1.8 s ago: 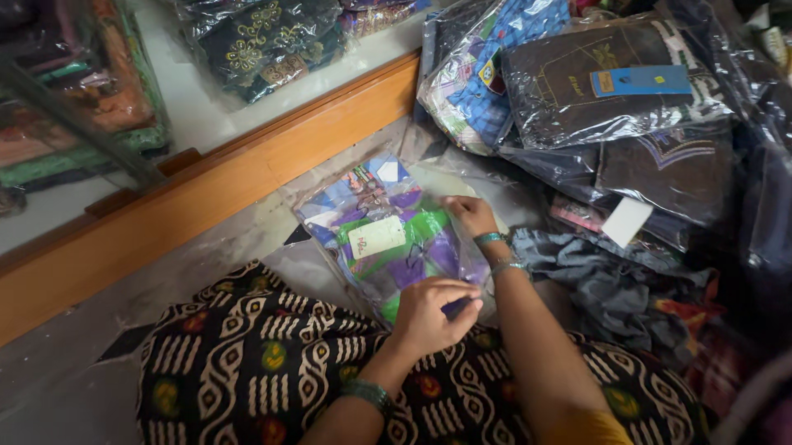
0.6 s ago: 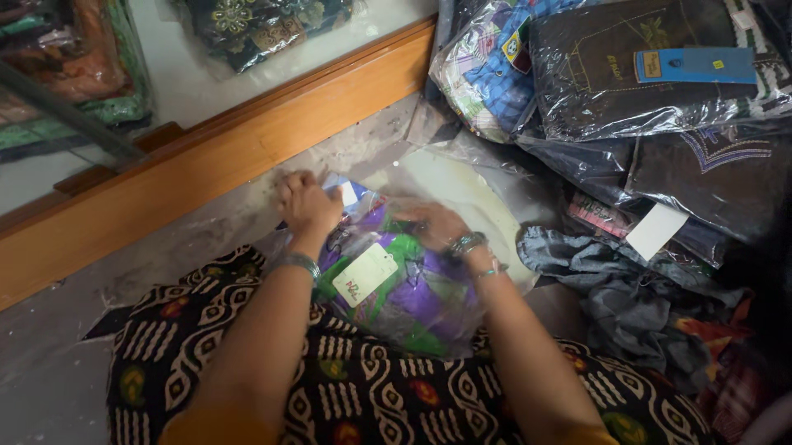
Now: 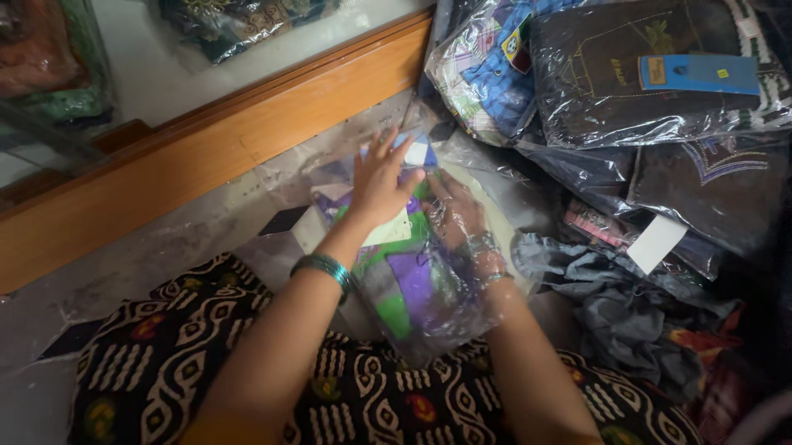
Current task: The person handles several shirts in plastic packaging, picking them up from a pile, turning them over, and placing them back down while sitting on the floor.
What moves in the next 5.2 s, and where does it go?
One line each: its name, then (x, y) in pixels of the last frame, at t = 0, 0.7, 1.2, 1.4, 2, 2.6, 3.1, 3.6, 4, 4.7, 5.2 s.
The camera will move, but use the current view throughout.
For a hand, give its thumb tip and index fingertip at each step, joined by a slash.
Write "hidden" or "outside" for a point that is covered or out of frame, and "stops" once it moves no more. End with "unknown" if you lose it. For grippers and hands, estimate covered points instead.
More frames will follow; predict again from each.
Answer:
purple and green striped shirt in clear plastic bag: (403, 247) (406, 233) (413, 235) (415, 230) (401, 236) (397, 220) (399, 231) (408, 225) (414, 218) (407, 230) (392, 230)
left hand: (419, 174)/(407, 137) (410, 226)/(382, 186) (416, 226)/(390, 189) (456, 257)/(438, 213) (446, 296)/(429, 246) (411, 270)/(410, 232) (453, 298)/(444, 260) (467, 292)/(468, 260) (480, 304)/(488, 268) (487, 311)/(499, 284) (487, 314)/(508, 289)
right hand: (425, 206)/(430, 174) (419, 218)/(432, 183) (481, 222)/(491, 215) (481, 246)/(496, 253) (505, 270)/(459, 245) (432, 289)/(438, 284) (500, 273)/(444, 255) (449, 264)/(440, 255) (470, 250)/(457, 228) (484, 242)/(471, 244) (467, 240)/(453, 231)

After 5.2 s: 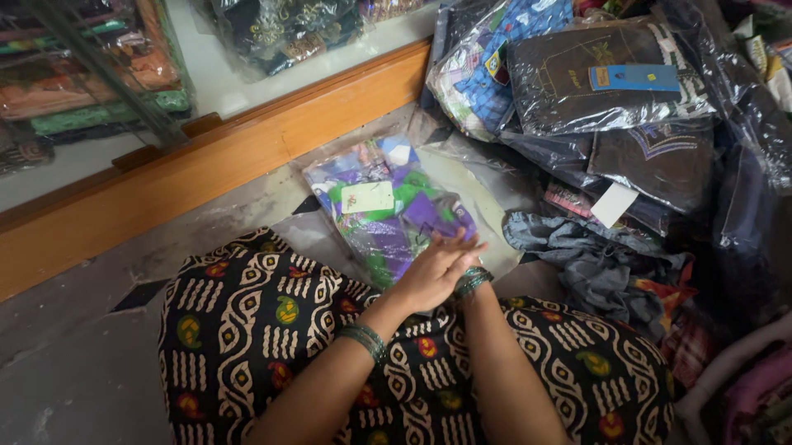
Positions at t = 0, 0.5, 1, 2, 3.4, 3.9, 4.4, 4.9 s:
purple and green striped shirt in clear plastic bag: (390, 210) (416, 209) (412, 218) (470, 345) (479, 339) (486, 359) stops
left hand: (470, 257)/(487, 241) (493, 283)/(508, 273) (405, 228)/(369, 233) (448, 270)/(461, 263) (453, 293)/(465, 274) (458, 295)/(463, 288) (464, 293)/(474, 290) (458, 299)/(469, 283)
right hand: (454, 224)/(442, 219) (455, 236)/(455, 232) (468, 232)/(508, 225) (640, 370)/(656, 347) (556, 377)/(578, 385) (591, 360)/(609, 362) (561, 366)/(583, 371) (552, 379)/(575, 373)

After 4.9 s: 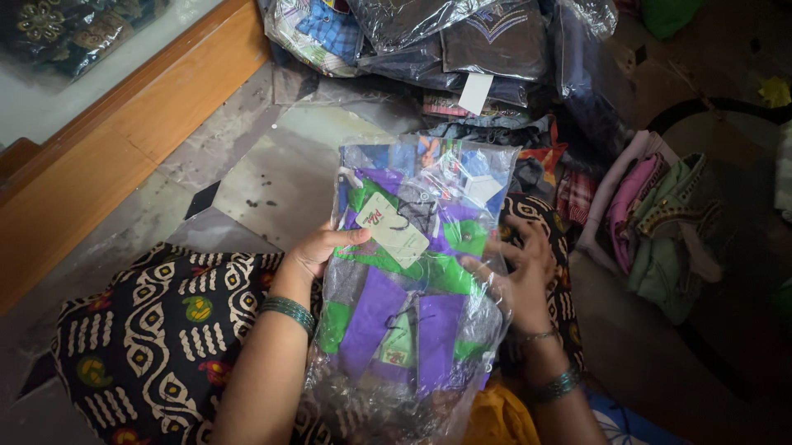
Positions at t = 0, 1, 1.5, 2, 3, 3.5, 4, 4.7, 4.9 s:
purple and green striped shirt in clear plastic bag: (411, 278) (424, 282) (426, 284) (424, 284) (418, 249) (402, 238) (392, 240) stops
left hand: (365, 234)/(375, 217) (377, 248)/(390, 226) (377, 246)/(387, 218) (378, 253)/(391, 225) (368, 206)/(388, 210) (340, 193)/(367, 195) (278, 194)/(337, 181) (325, 205)/(382, 198) (326, 200)/(385, 192)
right hand: (462, 264)/(482, 253) (487, 240)/(482, 238) (494, 258)/(485, 249) (488, 235)/(481, 234) (482, 234)/(489, 200) (453, 273)/(452, 249) (376, 294)/(381, 234) (348, 302)/(363, 227) (335, 288)/(357, 206)

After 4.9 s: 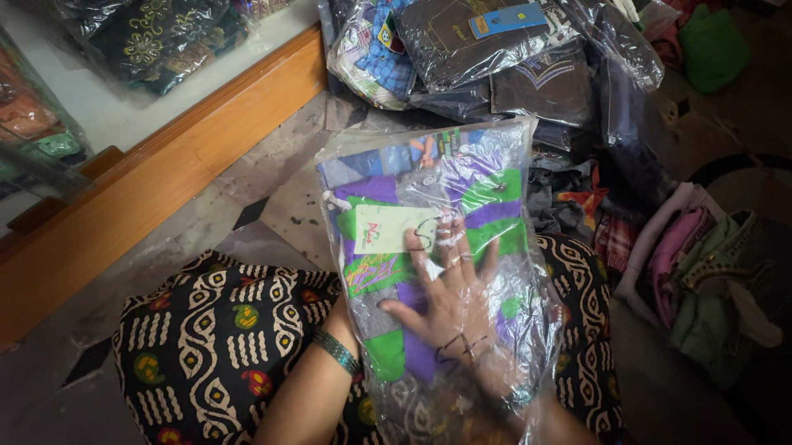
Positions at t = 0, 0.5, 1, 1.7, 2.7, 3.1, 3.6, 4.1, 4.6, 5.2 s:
purple and green striped shirt in clear plastic bag: (429, 262) (436, 265) (439, 267) (451, 242) (410, 270) (405, 277) (408, 279) (414, 278) (419, 277) (407, 287)
left hand: (374, 221)/(430, 218) (384, 229)/(428, 218) (382, 270)/(403, 272) (398, 281)/(419, 286) (289, 197)/(344, 161) (266, 199)/(341, 155) (261, 203)/(348, 157) (282, 195)/(357, 164) (303, 190)/(364, 185) (352, 220)/(347, 206)
right hand: (379, 306)/(409, 230) (374, 271)/(419, 190) (391, 250)/(414, 185) (381, 215)/(438, 130) (342, 267)/(371, 181) (355, 273)/(334, 228) (353, 275)/(333, 230) (355, 274)/(323, 235) (351, 267)/(342, 216) (419, 364)/(428, 292)

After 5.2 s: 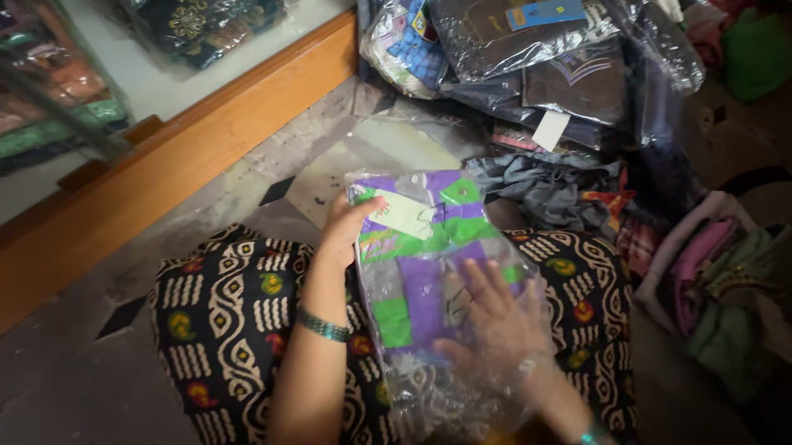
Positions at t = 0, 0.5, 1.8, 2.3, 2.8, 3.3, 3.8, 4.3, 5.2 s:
purple and green striped shirt in clear plastic bag: (431, 266) (441, 270) (414, 275) (415, 275) (414, 276) (433, 237) (433, 182) (429, 194) (424, 197)
left hand: (381, 198)/(376, 185) (449, 250)/(453, 229) (506, 340)/(490, 296) (472, 288)/(469, 269) (467, 283)/(473, 247) (380, 304)/(392, 216) (386, 119)/(387, 119) (379, 141)/(391, 131) (352, 133)/(362, 156)
right hand: (438, 338)/(453, 271) (495, 304)/(505, 253) (535, 285)/(525, 250) (500, 332)/(487, 290) (486, 323)/(482, 307) (511, 222)/(503, 222) (524, 125)/(508, 107) (492, 149)/(484, 132) (488, 170)/(489, 176)

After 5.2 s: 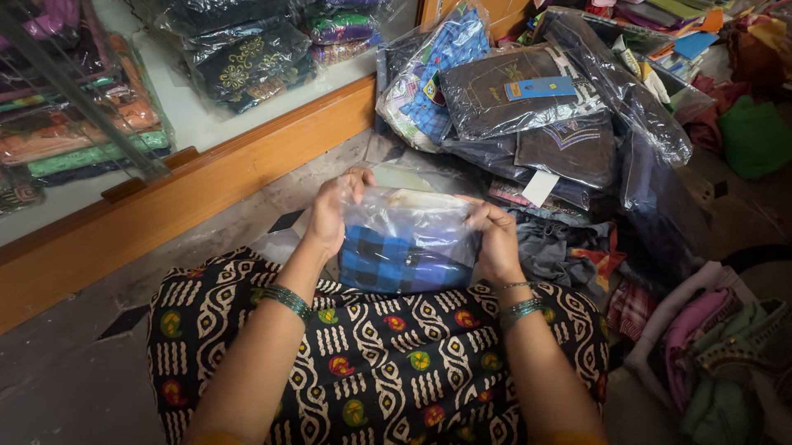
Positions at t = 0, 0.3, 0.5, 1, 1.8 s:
purple and green striped shirt in clear plastic bag: (408, 241) (410, 245) (411, 247) (460, 218) (429, 316)
left hand: (344, 181)/(353, 201) (369, 197)/(360, 206) (373, 214)/(363, 199) (421, 248)/(390, 192) (388, 255)/(399, 260)
right hand: (471, 221)/(471, 226) (485, 214)/(479, 226) (458, 234)/(472, 211) (430, 236)/(442, 201) (380, 360)/(392, 298)

